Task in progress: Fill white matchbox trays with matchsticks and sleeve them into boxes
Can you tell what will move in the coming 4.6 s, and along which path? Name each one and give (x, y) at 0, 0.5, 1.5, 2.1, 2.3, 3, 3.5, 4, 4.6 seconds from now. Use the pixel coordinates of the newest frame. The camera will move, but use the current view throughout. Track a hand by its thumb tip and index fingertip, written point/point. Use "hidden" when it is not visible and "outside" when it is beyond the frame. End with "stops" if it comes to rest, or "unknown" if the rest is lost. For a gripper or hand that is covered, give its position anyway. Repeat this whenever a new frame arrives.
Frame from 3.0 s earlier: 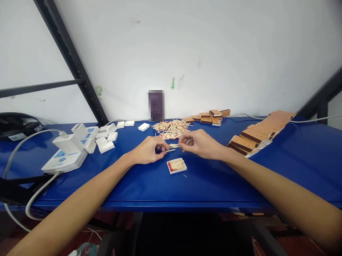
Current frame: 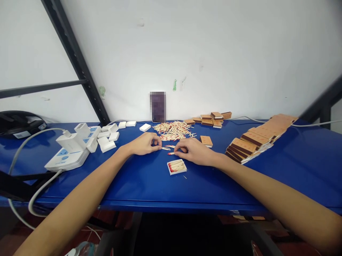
white matchbox tray: (177, 166) (177, 166) (177, 166) (175, 160) (176, 160) (176, 159) (174, 160) (173, 159) (176, 159)
small bunch of red-tipped matchsticks: (173, 154) (180, 156) (179, 164) (175, 160) (176, 159) (176, 158) (175, 158) (174, 158) (176, 158)
left hand: (162, 148)/(161, 148) (159, 154)/(160, 155) (174, 168)/(172, 168) (173, 166)/(171, 160) (174, 167)/(172, 160) (176, 162)/(171, 161) (176, 159)/(175, 157) (176, 163)/(175, 159) (175, 164)/(177, 154)
right hand: (176, 153)/(176, 155) (185, 158)/(187, 160) (185, 172)/(181, 158) (179, 163)/(179, 159) (177, 159)/(179, 160) (182, 157)/(182, 159) (181, 159)/(179, 160) (180, 156)/(180, 160) (180, 151)/(177, 149)

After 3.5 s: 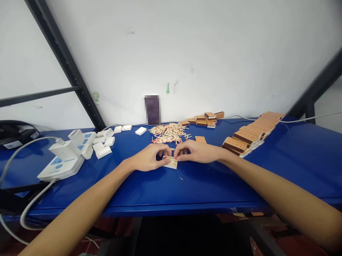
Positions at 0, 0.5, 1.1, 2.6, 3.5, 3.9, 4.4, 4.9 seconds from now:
white matchbox tray: (170, 162) (169, 161) (172, 161) (169, 153) (169, 152) (172, 154) hidden hidden
brown matchbox sleeve: (201, 141) (201, 141) (201, 141) (182, 154) (182, 152) (176, 154) (177, 155) (236, 138)
small bunch of red-tipped matchsticks: (170, 161) (170, 161) (172, 160) (168, 153) (168, 152) hidden hidden hidden
left hand: (171, 161)/(171, 159) (172, 165)/(171, 161) (171, 166)/(173, 156) (168, 159)/(170, 149) (167, 157)/(170, 147) (171, 161)/(177, 139) (171, 160)/(177, 136) (171, 155)/(174, 151)
right hand: (176, 161)/(175, 162) (176, 158)/(176, 162) (175, 153)/(172, 151) (181, 159)/(176, 152) (181, 157)/(176, 151) (174, 159)/(171, 153) (175, 158)/(172, 158) (230, 139)/(226, 136)

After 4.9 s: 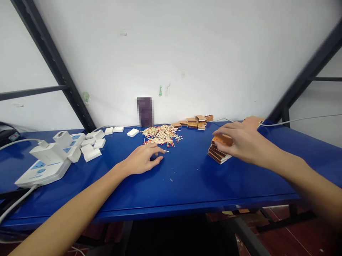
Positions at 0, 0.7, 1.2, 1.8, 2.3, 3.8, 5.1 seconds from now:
white matchbox tray: (133, 133) (133, 133) (133, 133) (138, 138) (165, 175) stops
brown matchbox sleeve: (176, 125) (176, 125) (176, 125) (174, 118) hidden hidden hidden
small bunch of red-tipped matchsticks: hidden (161, 151) (161, 151) (161, 151) hidden (158, 156) (161, 159)
left hand: (162, 157)/(166, 154) (139, 137)/(140, 134) (135, 139)/(137, 127) (135, 138)/(145, 131) (170, 171)/(175, 171) (151, 155)/(153, 156) (147, 146)/(149, 145)

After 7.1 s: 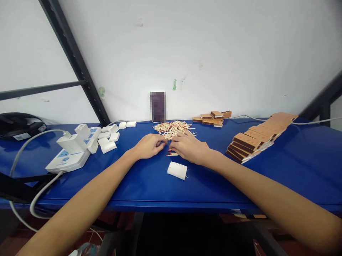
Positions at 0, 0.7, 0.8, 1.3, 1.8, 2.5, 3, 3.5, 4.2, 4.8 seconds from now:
left hand: (163, 144)/(167, 146) (164, 150)/(175, 151) (165, 150)/(175, 151) (170, 145)/(176, 140) (170, 147)/(173, 145) (167, 151)/(167, 151) (165, 151)/(165, 152) (168, 147)/(171, 148) (176, 157)/(175, 153) (175, 153)/(175, 153)
right hand: (172, 148)/(172, 150) (191, 135)/(185, 136) (192, 136)/(184, 136) (184, 138)/(179, 139) (182, 139)/(181, 142) (178, 141)/(174, 139) (176, 142)/(175, 142) (175, 150)/(176, 152) (185, 152)/(182, 154) (186, 152)/(187, 157)

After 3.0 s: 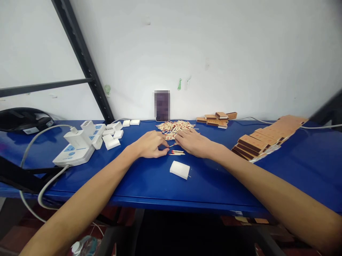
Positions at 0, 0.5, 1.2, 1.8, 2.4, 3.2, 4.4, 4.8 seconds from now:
left hand: (168, 150)/(167, 151) (170, 146)/(173, 147) (178, 156)/(177, 152) (178, 153)/(177, 152) (177, 152)/(178, 150) (177, 154)/(176, 153) (177, 151)/(175, 151) (176, 151)/(175, 151)
right hand: (179, 142)/(177, 141) (177, 149)/(178, 151) (187, 152)/(184, 153) (188, 152)/(189, 156) (186, 148)/(185, 153) (185, 153)/(181, 154) (178, 150)/(176, 151) (181, 151)/(177, 153)

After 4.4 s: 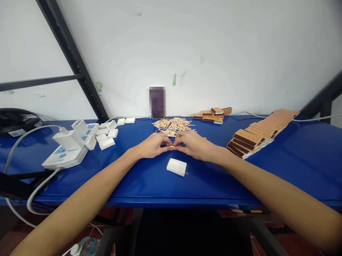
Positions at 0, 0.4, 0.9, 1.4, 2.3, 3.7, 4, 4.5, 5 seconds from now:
small bunch of red-tipped matchsticks: (173, 147) (174, 147) (175, 147) (175, 146) (175, 145) (176, 164) stops
left hand: (174, 149)/(172, 149) (173, 149)/(172, 149) (171, 147)/(170, 149) (169, 147)/(169, 148) (169, 147)/(171, 148) (169, 151)/(168, 154) (173, 161)/(171, 162) (173, 173)/(172, 165) (172, 163)/(176, 165)
right hand: (175, 148)/(173, 149) (178, 148)/(174, 150) (178, 148)/(175, 151) (178, 148)/(176, 150) (178, 148)/(179, 150) (182, 164)/(179, 167) (188, 152)/(185, 156) (185, 169)/(180, 164) (183, 170)/(177, 170)

